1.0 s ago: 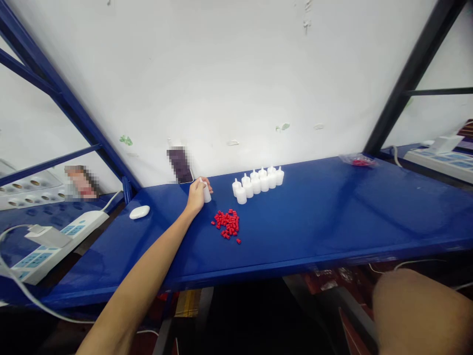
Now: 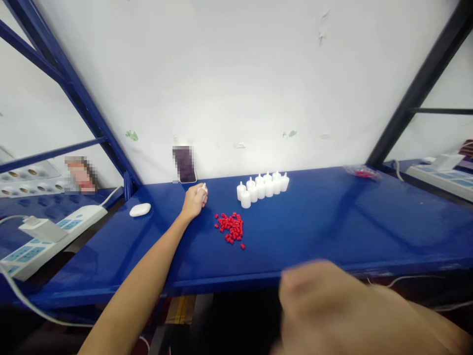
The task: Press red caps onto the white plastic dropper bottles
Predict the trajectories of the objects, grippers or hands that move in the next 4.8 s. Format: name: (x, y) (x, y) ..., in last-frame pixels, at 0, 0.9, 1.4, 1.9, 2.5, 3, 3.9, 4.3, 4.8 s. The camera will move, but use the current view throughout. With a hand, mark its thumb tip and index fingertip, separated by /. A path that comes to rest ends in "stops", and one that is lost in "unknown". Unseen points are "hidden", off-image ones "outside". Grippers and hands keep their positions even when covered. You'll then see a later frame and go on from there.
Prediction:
white plastic dropper top: (203, 187) (206, 194) (210, 197) (210, 198) (206, 190) stops
white plastic dropper bottle: (204, 194) (202, 197) (206, 199) (207, 200) (204, 192) (189, 192) stops
small red cap: (243, 247) (228, 214) (221, 198) (215, 196) hidden hidden (203, 188) stops
left hand: (205, 189)/(206, 194) (211, 198)/(211, 195) (214, 201)/(213, 198) (213, 202)/(213, 199) (212, 190)/(210, 192) (199, 189)/(195, 193) stops

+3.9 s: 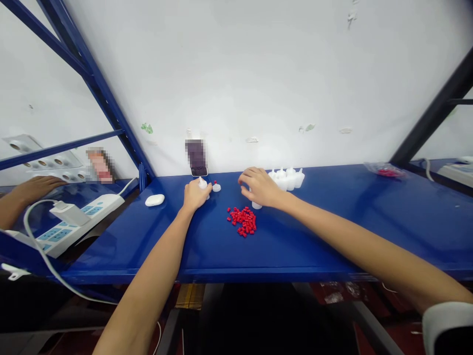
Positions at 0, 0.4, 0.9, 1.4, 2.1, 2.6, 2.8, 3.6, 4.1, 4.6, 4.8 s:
white plastic dropper bottle: (202, 183) (203, 184) (202, 184) (200, 183) (224, 191) (229, 197) (230, 198) (224, 196) (222, 195) (231, 190) (233, 192)
small red cap: hidden hidden hidden hidden (249, 187) (242, 192) (242, 195) (240, 195) (244, 189) (249, 184) (249, 187)
left hand: (211, 184)/(208, 189) (211, 184)/(208, 189) (213, 186)/(207, 188) (209, 185)/(204, 190) (234, 192)/(227, 195) (235, 199)/(232, 199) (235, 201)/(231, 200) (203, 177)/(213, 183) (198, 180)/(208, 184) (240, 191)/(238, 190) (242, 200)/(237, 197)
right hand: (243, 186)/(241, 186) (253, 181)/(254, 182) (249, 200)/(245, 202) (251, 205)/(247, 208) (250, 190)/(245, 187) (244, 194)/(241, 193) (243, 195)/(240, 195) (243, 195)/(239, 196) (244, 202)/(236, 204) (248, 189)/(244, 185) (249, 190)/(246, 190)

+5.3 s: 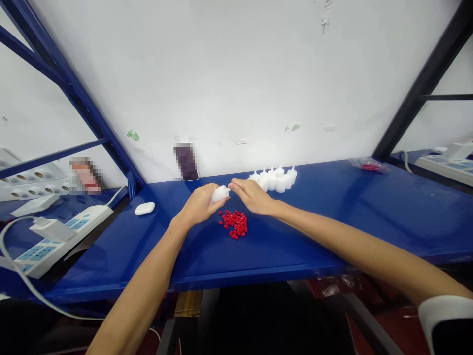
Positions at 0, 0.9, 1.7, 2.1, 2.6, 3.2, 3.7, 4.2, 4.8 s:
white plastic dropper bottle: (220, 194) (187, 189) (199, 191) (201, 193) (201, 192) (199, 188) (190, 192) (192, 193) (195, 194)
small red cap: hidden hidden (210, 175) (207, 185) hidden hidden hidden hidden (206, 180)
left hand: (228, 198)/(220, 200) (197, 187)/(193, 196) (208, 190)/(204, 195) (210, 193)/(204, 198) (210, 193)/(207, 191) (206, 188)/(205, 187) (196, 190)/(195, 193) (198, 192)/(198, 193) (200, 194)/(201, 194)
right hand: (228, 183)/(239, 193) (209, 192)/(211, 194) (211, 176)/(206, 176) (205, 185)/(205, 184) (204, 186)/(204, 187) (199, 179)/(203, 187) (201, 182)/(205, 185) (201, 176)/(208, 181) (215, 202)/(217, 201)

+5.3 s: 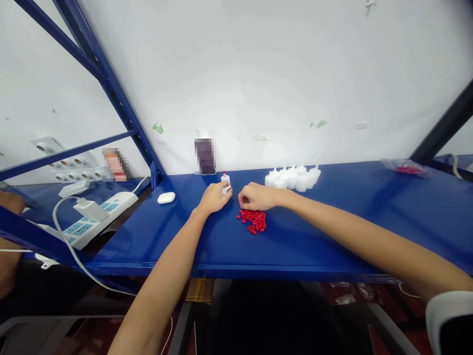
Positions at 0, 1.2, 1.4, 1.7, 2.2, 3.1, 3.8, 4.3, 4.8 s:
white plastic dropper bottle: (225, 190) (227, 188) (230, 184) (238, 185) stops
left hand: (232, 190)/(232, 191) (231, 191)/(233, 180) (232, 190)/(231, 178) (226, 190)/(227, 187) (227, 190)/(229, 190) (233, 194)/(234, 190) (231, 194)/(234, 180) (229, 186)/(230, 176) (216, 185)/(217, 183)
right hand: (244, 207)/(245, 211) (229, 186)/(228, 192) (236, 178)/(238, 187) (235, 182)/(240, 185) (252, 205)/(246, 209) (237, 192)/(234, 190) (229, 191)/(228, 191) (223, 183)/(229, 191) (235, 172)/(242, 177)

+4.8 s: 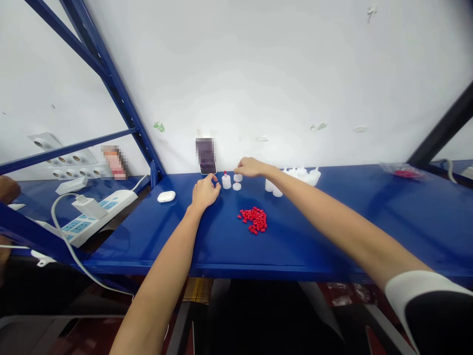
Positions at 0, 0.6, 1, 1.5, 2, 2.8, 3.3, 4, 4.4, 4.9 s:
white plastic dropper bottle: (270, 184) (270, 184) (256, 188) (245, 185) (231, 181) (232, 187) (228, 184) stops
left hand: (217, 184)/(217, 183) (221, 186)/(219, 189) (223, 186)/(222, 193) (234, 192)/(231, 185) (239, 194)/(232, 169) (241, 193)/(235, 166) (236, 186)/(235, 181) (233, 184)/(233, 176) stops
right hand: (236, 172)/(243, 177) (261, 174)/(264, 170) (253, 183)/(249, 180) (247, 193)/(241, 187) (230, 191)/(226, 180) (231, 187)/(229, 182) (244, 183)/(241, 178) (242, 207)/(234, 205) (235, 203)/(235, 203) (235, 178)/(233, 176)

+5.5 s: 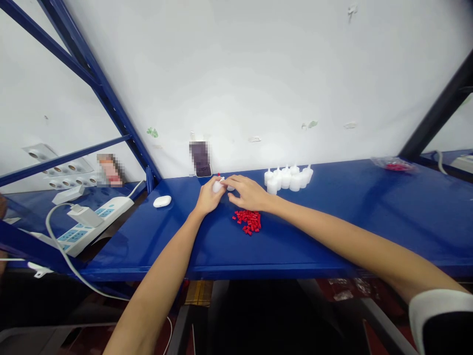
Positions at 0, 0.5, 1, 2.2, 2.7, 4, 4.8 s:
left hand: (227, 187)/(225, 181) (223, 184)/(220, 181) (225, 187)/(223, 185) (231, 192)/(231, 189) (221, 186)/(219, 182) (223, 187)/(222, 191) (231, 189)/(226, 188)
right hand: (230, 196)/(220, 186) (231, 220)/(235, 220) (235, 220)/(239, 219) (230, 184)/(235, 192) (230, 165)/(234, 174) (236, 210)/(239, 212) (228, 184)/(229, 186)

